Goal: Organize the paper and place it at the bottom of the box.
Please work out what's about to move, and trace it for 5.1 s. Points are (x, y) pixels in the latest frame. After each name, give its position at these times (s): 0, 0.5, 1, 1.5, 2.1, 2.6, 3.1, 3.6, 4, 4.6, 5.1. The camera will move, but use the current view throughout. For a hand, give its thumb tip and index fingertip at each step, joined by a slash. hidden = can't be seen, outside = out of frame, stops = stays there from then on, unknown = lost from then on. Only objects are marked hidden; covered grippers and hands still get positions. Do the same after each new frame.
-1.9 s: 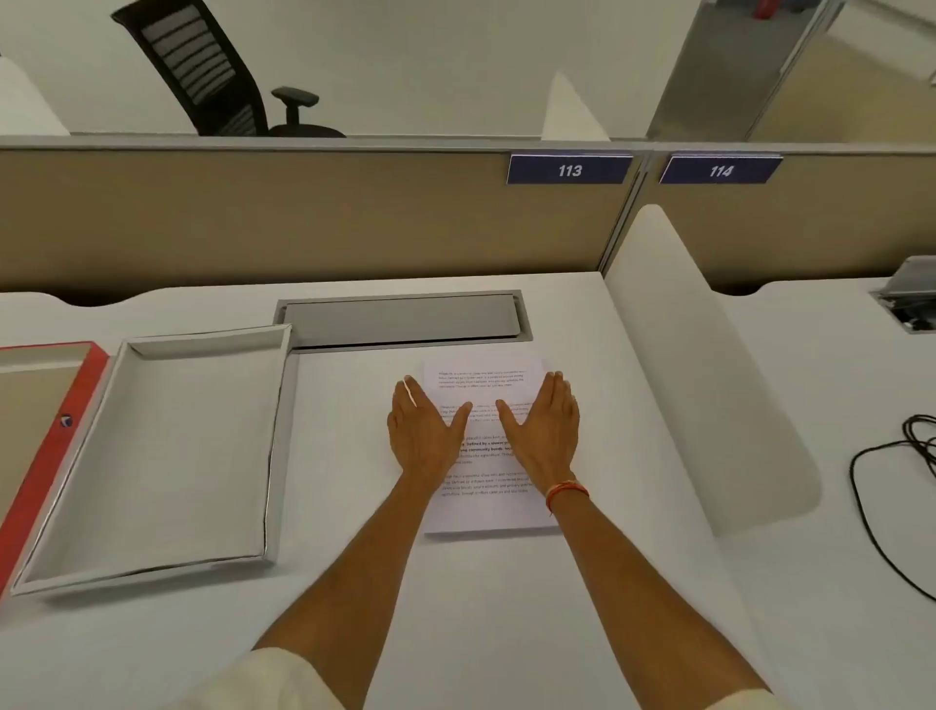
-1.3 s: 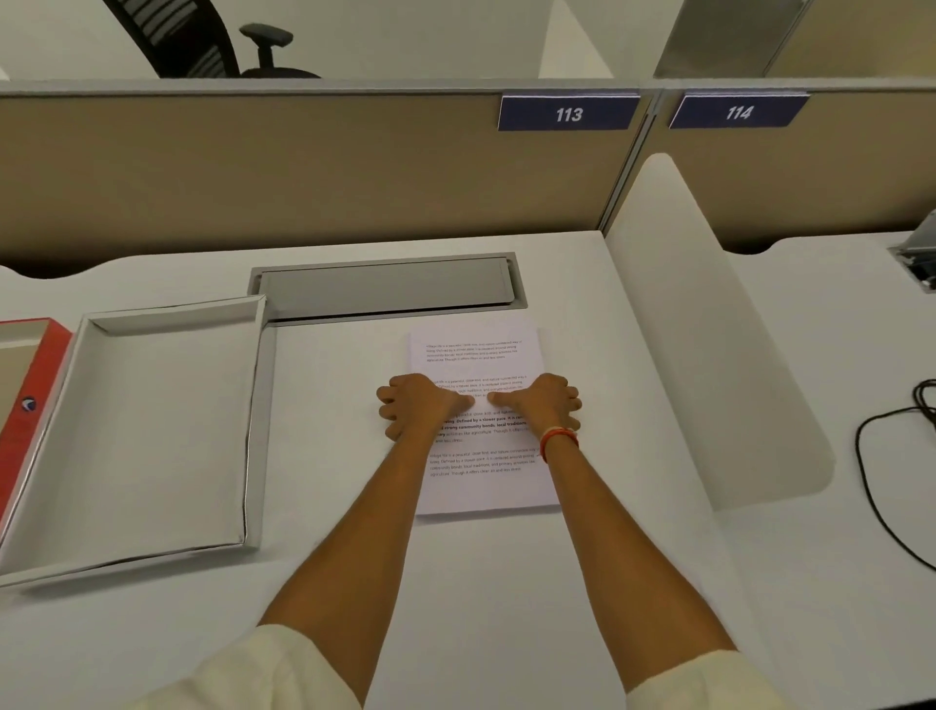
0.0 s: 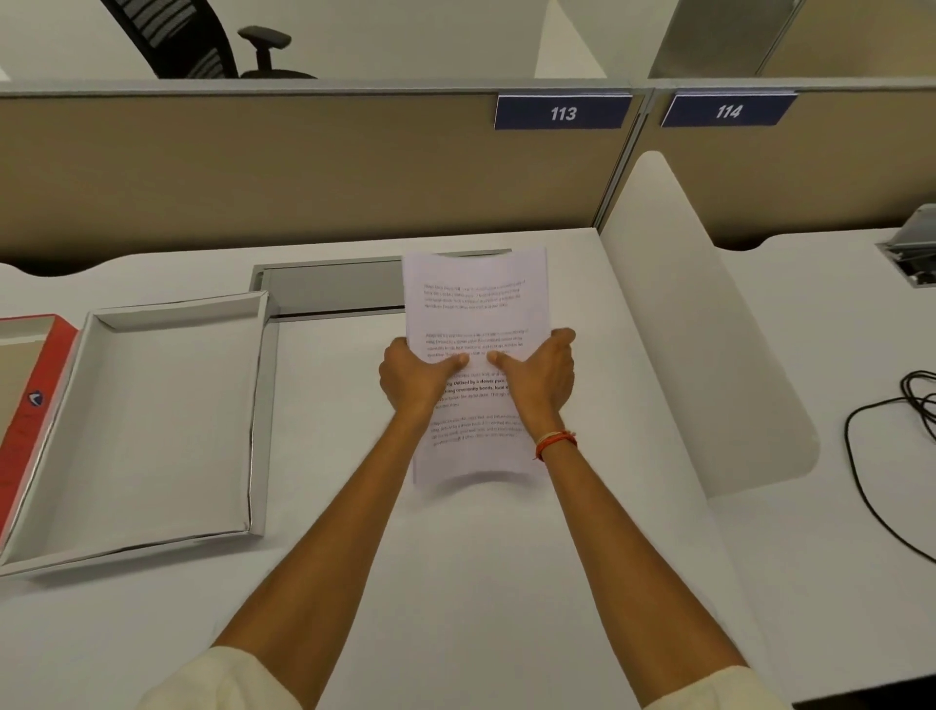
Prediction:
stack of printed paper: (478, 372) (475, 342) (472, 350) (467, 347) (460, 335) (407, 375) (236, 399) (148, 409) (147, 410) (157, 409) (163, 415)
left hand: (464, 349)/(426, 347) (454, 328)/(416, 316) (454, 348)/(399, 321) (449, 346)/(395, 323) (443, 313)/(399, 306) (382, 354)/(346, 352) (216, 377)/(179, 380) (120, 393)/(98, 393) (116, 398)/(96, 397) (119, 398)/(103, 399) (123, 408)/(104, 406)
right hand: (489, 349)/(544, 338) (486, 330)/(543, 327) (482, 347)/(547, 327) (484, 345)/(547, 326) (474, 317)/(526, 308) (419, 357)/(468, 344) (254, 378)/(309, 357) (172, 393)/(225, 370) (178, 395)/(210, 380) (190, 393)/(219, 378) (201, 400)/(231, 388)

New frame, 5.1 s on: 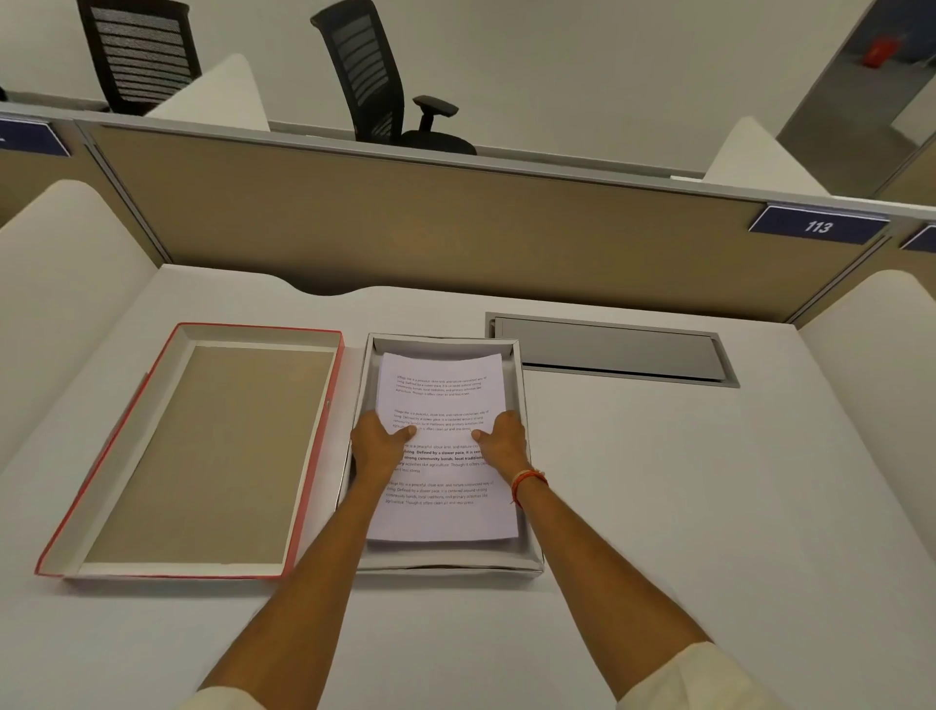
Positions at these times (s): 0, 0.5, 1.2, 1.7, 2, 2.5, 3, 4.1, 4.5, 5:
left hand: (416, 429)/(392, 423) (414, 434)/(392, 426) (415, 435)/(388, 434) (419, 440)/(389, 429) (428, 434)/(402, 428) (458, 491)/(451, 482) (461, 501)/(448, 495) (460, 505)/(445, 495) (462, 493)/(451, 481) (279, 410)/(265, 405)
right hand: (476, 433)/(493, 425) (471, 445)/(496, 430) (473, 449)/(499, 434) (468, 452)/(496, 434) (473, 409)/(494, 387) (462, 367)/(461, 349) (460, 354)/(451, 364) (460, 357)/(447, 364) (461, 350)/(443, 348) (357, 390)/(376, 367)

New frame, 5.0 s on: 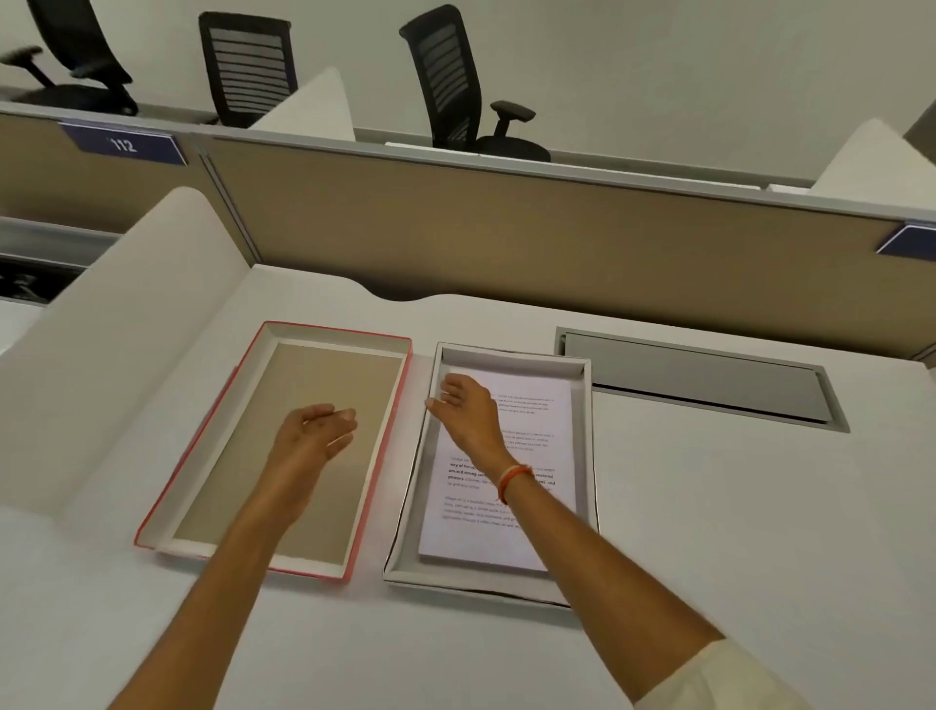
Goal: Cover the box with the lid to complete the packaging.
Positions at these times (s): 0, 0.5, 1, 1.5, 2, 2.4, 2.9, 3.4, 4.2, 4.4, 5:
red box lid: (290, 448) (290, 448) (287, 450) (273, 443) (280, 445) (303, 455) (334, 453) (392, 459) (491, 480) (499, 480) (503, 470)
left hand: (352, 418)/(339, 410) (246, 438)/(222, 408) (205, 453)/(198, 435) (165, 435)/(172, 412) (196, 409)/(203, 402) (259, 412)/(239, 371) (251, 404)/(258, 388) (337, 433)/(370, 437) (400, 438)/(403, 421) (414, 434)/(420, 424) (426, 418)/(441, 431)
right hand: (426, 403)/(445, 380) (357, 451)/(390, 415) (361, 477)/(363, 449) (362, 477)/(363, 451) (275, 366)/(283, 369) (255, 351)/(267, 352) (337, 349)/(348, 352) (450, 343)/(435, 341) (596, 433)/(599, 413) (603, 436)/(597, 428) (601, 436)/(595, 433)

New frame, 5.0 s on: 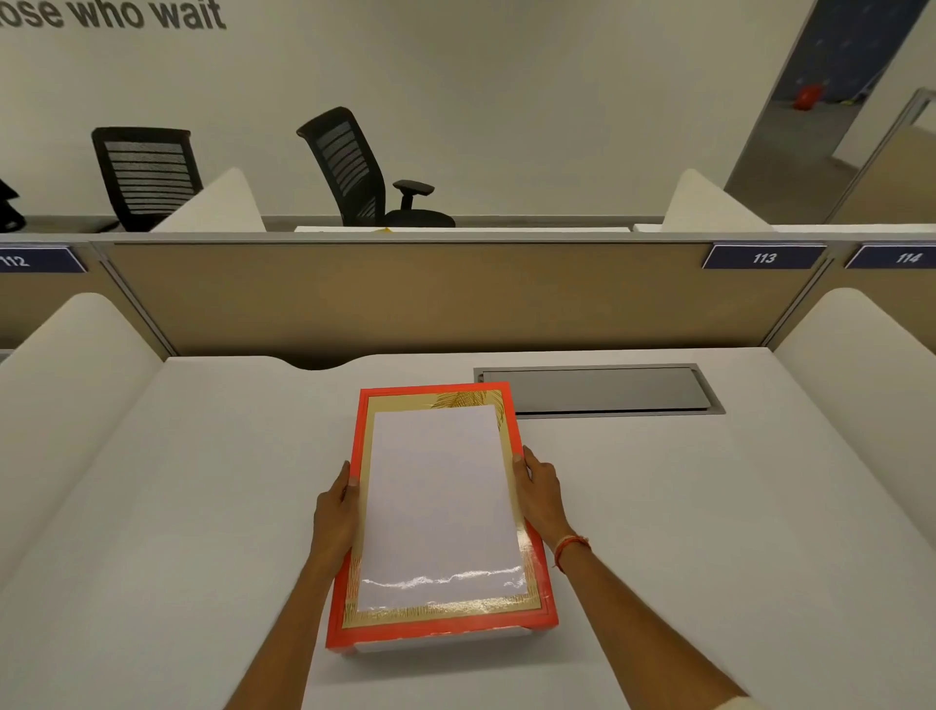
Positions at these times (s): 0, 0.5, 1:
left hand: (356, 472)/(373, 481) (389, 484)/(362, 449) (408, 490)/(377, 455)
right hand: (520, 456)/(516, 455) (482, 471)/(506, 433) (473, 486)/(497, 446)

